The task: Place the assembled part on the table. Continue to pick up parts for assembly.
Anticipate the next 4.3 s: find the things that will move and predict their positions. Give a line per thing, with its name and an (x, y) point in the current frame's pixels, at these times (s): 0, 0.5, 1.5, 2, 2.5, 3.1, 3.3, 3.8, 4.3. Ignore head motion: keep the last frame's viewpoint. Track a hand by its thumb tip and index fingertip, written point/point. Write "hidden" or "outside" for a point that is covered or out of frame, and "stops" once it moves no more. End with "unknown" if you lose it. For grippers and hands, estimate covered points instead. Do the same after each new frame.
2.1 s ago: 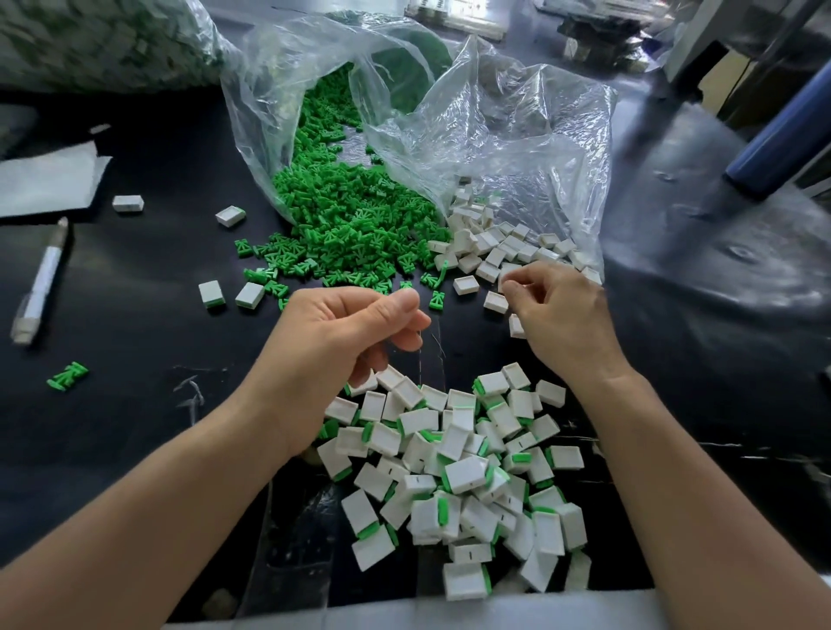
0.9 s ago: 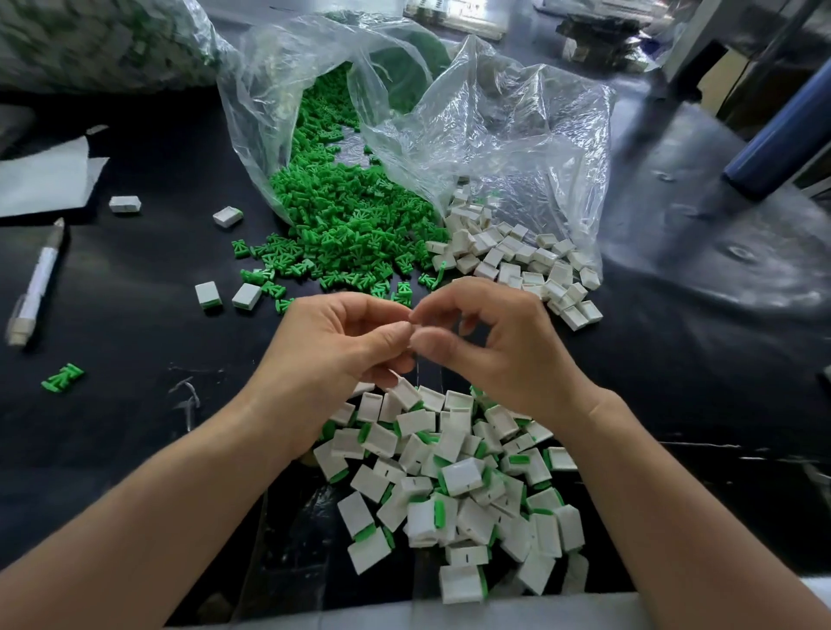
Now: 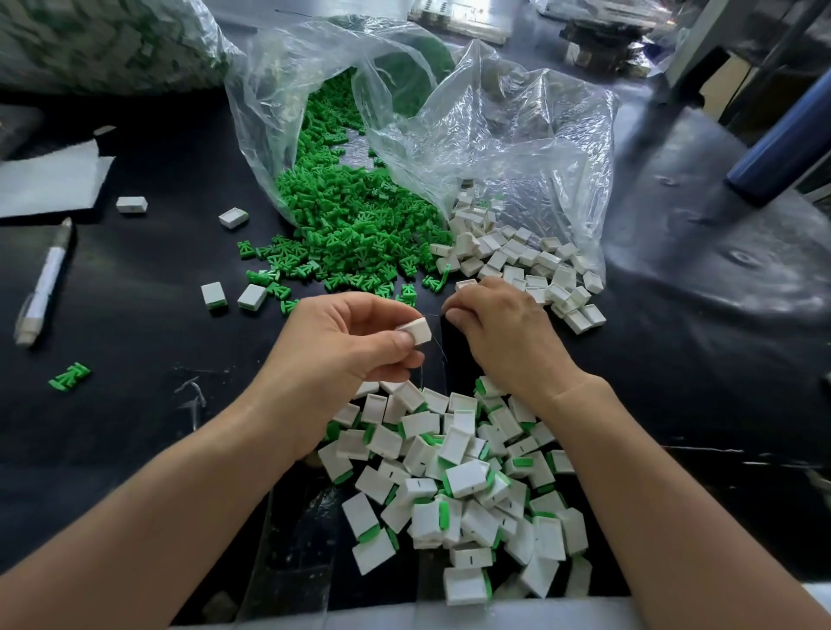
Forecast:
white plastic housing: (414, 331) (401, 331) (418, 333) (414, 332) (418, 338) (416, 334) (416, 333) (419, 358) (430, 330)
green plastic clip: (450, 313) (462, 323) (440, 320) (436, 320) (435, 336) (430, 332) (431, 331) (439, 329) (449, 326)
left hand: (416, 342)/(429, 326) (404, 334)/(427, 317) (431, 346)/(435, 330) (429, 342)/(434, 328) (433, 346)/(437, 331) (428, 341)/(433, 327) (431, 344)/(437, 336) (431, 370)/(437, 374) (440, 346)/(446, 323)
right hand: (448, 304)/(442, 301) (454, 282)/(456, 322) (441, 313)/(431, 309) (437, 319)/(432, 315) (430, 333)/(427, 332) (429, 320)/(430, 359) (430, 322)/(437, 356) (429, 351)/(445, 377) (481, 278)/(428, 339)

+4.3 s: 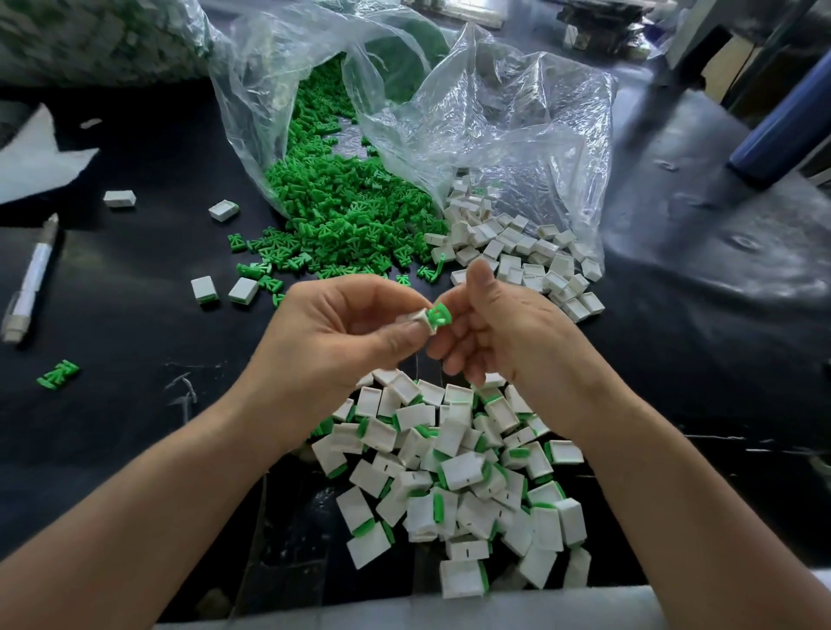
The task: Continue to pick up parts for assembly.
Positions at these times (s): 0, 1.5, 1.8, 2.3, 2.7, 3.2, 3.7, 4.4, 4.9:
white plastic housing: (422, 321) (419, 328) (426, 344) (427, 343) (427, 342) (428, 341) (427, 338) (445, 438) (445, 438)
green plastic clip: (439, 316) (422, 323) hidden hidden hidden (430, 321) (432, 321) (435, 455) (435, 455)
white plastic housing: (460, 277) (460, 277) (460, 277) (460, 277) (460, 277) (460, 277) (460, 277) (460, 280) (412, 297)
left hand: (432, 337)/(439, 313) (440, 336)/(465, 316) (447, 344)/(464, 326) (426, 346)/(452, 325) (422, 342)/(453, 325) (442, 331)/(465, 324) (431, 337)/(451, 318) (434, 320)/(449, 340) (411, 305)/(410, 279)
right hand: (474, 266)/(421, 330) (422, 305)/(389, 356) (426, 307)/(403, 370) (418, 309)/(375, 325) (406, 306)/(373, 320) (430, 280)/(424, 385) (470, 283)/(460, 302) (472, 288)/(458, 258) (410, 300)/(417, 288)

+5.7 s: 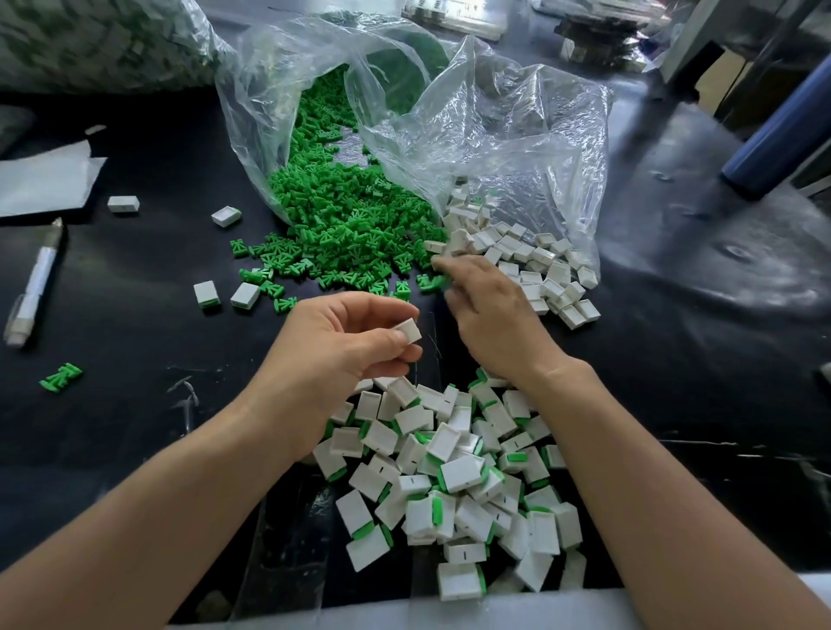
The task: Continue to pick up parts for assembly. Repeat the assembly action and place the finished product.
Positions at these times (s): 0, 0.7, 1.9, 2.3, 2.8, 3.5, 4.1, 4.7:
white plastic housing: (406, 331) (401, 327) (410, 329) (408, 329) (414, 355) (416, 318) (422, 330) hidden
green plastic clip: (430, 282) (438, 306) (424, 325) (420, 327) (426, 355) (435, 313) (427, 323) (420, 312)
left hand: (410, 337)/(425, 318) (407, 341)/(423, 317) (419, 335)/(424, 323) (419, 336)/(426, 339) (421, 363)/(427, 368) (426, 334)/(435, 317) (438, 339)/(457, 321) (428, 325)/(442, 312)
right hand: (449, 285)/(432, 248) (438, 304)/(429, 287) (420, 329)/(418, 323) (421, 322)/(427, 348) (422, 349)/(437, 363) (458, 290)/(433, 345) (433, 298)/(390, 370) (424, 301)/(381, 370)

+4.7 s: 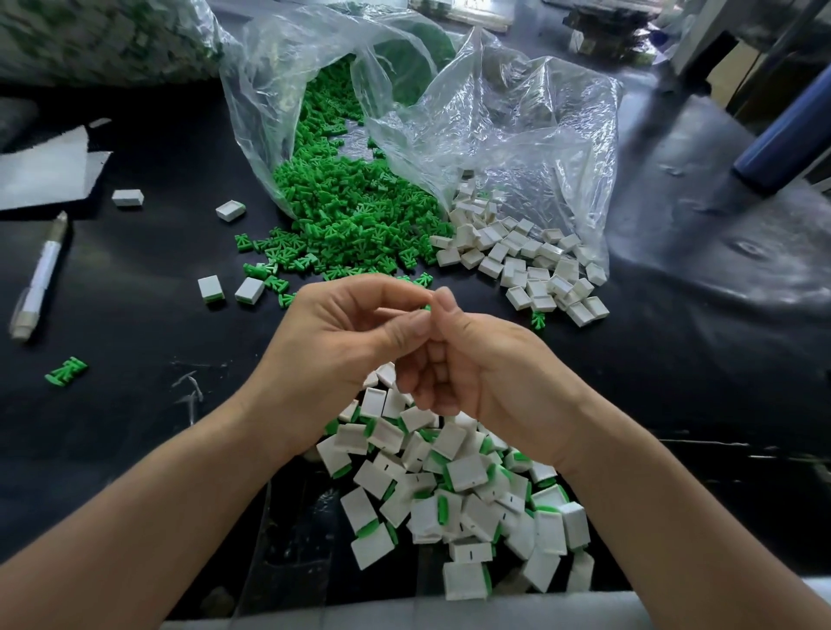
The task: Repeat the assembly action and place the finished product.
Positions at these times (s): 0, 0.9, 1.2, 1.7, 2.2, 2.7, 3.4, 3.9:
white plastic housing: hidden hidden hidden hidden hidden (422, 322) (464, 374) (464, 374)
green plastic clip: (428, 308) hidden hidden hidden hidden (429, 302) (461, 360) (461, 360)
left hand: (435, 321)/(449, 308) (432, 336)/(451, 318) (445, 349)/(453, 324) (422, 336)/(452, 325) (418, 343)/(448, 338) (442, 345)/(446, 316) (442, 316)/(450, 347) (433, 308)/(443, 341)
right hand: (431, 297)/(387, 366) (428, 303)/(396, 354) (415, 298)/(378, 332) (407, 304)/(373, 321) (412, 309)/(370, 313) (458, 265)/(421, 369) (462, 288)/(454, 287) (457, 264)/(437, 230)

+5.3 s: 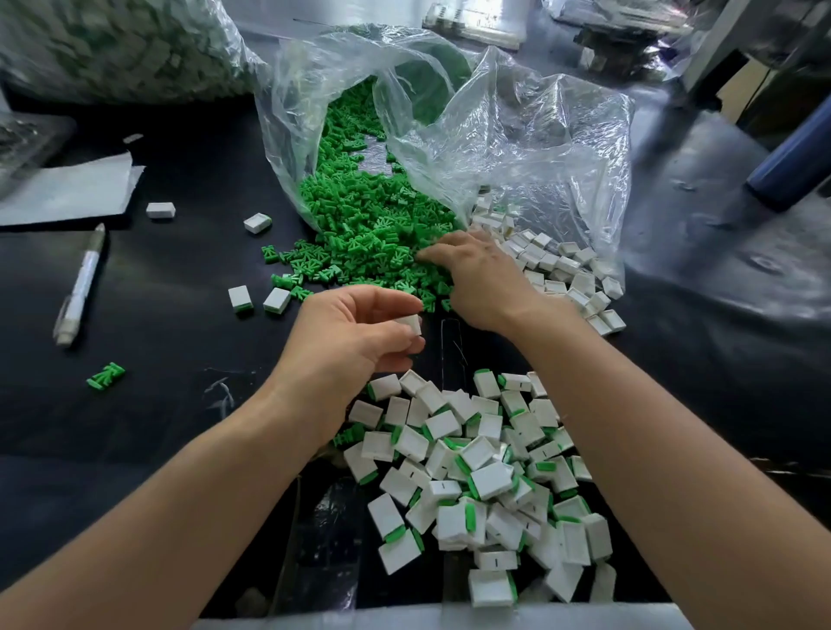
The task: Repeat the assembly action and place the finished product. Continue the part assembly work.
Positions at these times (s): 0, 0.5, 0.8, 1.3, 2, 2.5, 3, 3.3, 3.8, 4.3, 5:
white plastic housing: (408, 325) (419, 331) (428, 334) (430, 331) (437, 335) (441, 333) (441, 342) (452, 329) hidden hidden (445, 347)
green plastic clip: hidden (457, 331) (460, 327) (473, 310) (451, 330) (450, 331) (463, 330) (472, 329) (459, 323) (459, 320) hidden
left hand: (416, 330)/(428, 310) (422, 345)/(435, 321) (430, 343)/(436, 322) (433, 346)/(437, 325) (447, 347)/(445, 329) (450, 342)/(452, 342) (460, 356)/(457, 350) (460, 346)/(466, 334) (453, 336)/(467, 318) (461, 332)/(472, 322) (446, 342)/(473, 337)
right hand: (463, 272)/(414, 236) (479, 301)/(462, 284) (445, 332)/(445, 313) (470, 314)/(474, 306) (448, 325)/(451, 324) (448, 328)/(458, 359) (446, 341)/(463, 363) (483, 286)/(445, 353) (463, 289)/(423, 366) (453, 287)/(396, 365) (442, 310)/(413, 370)

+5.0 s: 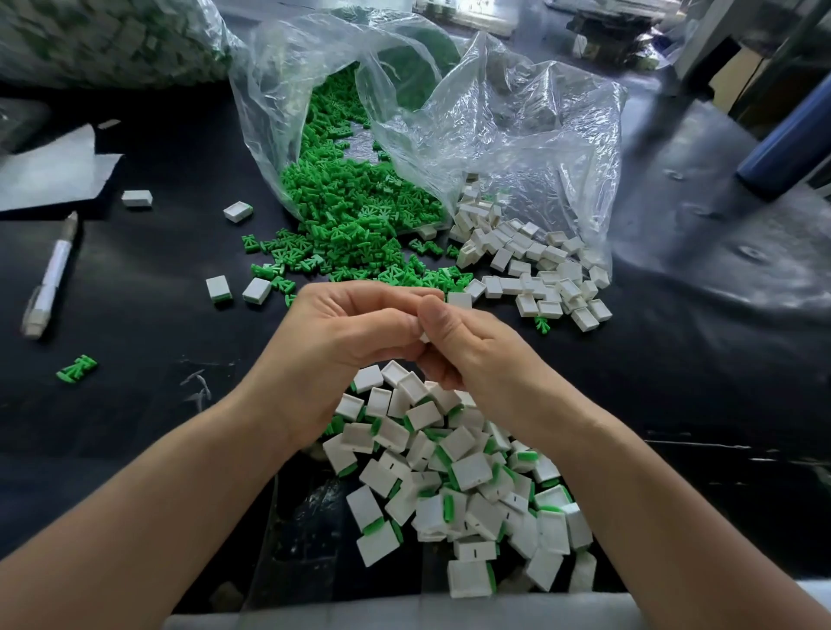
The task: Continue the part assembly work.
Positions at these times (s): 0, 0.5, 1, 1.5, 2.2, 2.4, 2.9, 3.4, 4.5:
white plastic housing: (425, 336) (421, 337) (417, 337) (415, 333) (437, 464) stops
green plastic clip: hidden hidden hidden (430, 316) (448, 447) stops
white plastic housing: (460, 301) (460, 301) (460, 301) (460, 301) (462, 302) (431, 309) (406, 318) (412, 323) (414, 321)
green plastic clip: hidden hidden hidden hidden (436, 315) (436, 315) (436, 315) (438, 314) (463, 315)
left hand: (424, 332)/(453, 326) (427, 343)/(446, 329) (419, 332)/(445, 333) (424, 325)/(440, 324) (433, 331)/(437, 327) (428, 320)/(420, 296) (412, 317)/(416, 308) (412, 333)/(424, 310) (426, 333)/(421, 314)
right hand: (419, 298)/(393, 360) (404, 293)/(389, 345) (405, 287)/(399, 353) (453, 271)/(465, 318) (455, 299)/(452, 280) (421, 314)/(423, 293) (438, 313)/(418, 288) (447, 308)/(434, 302) (448, 280)/(445, 291)

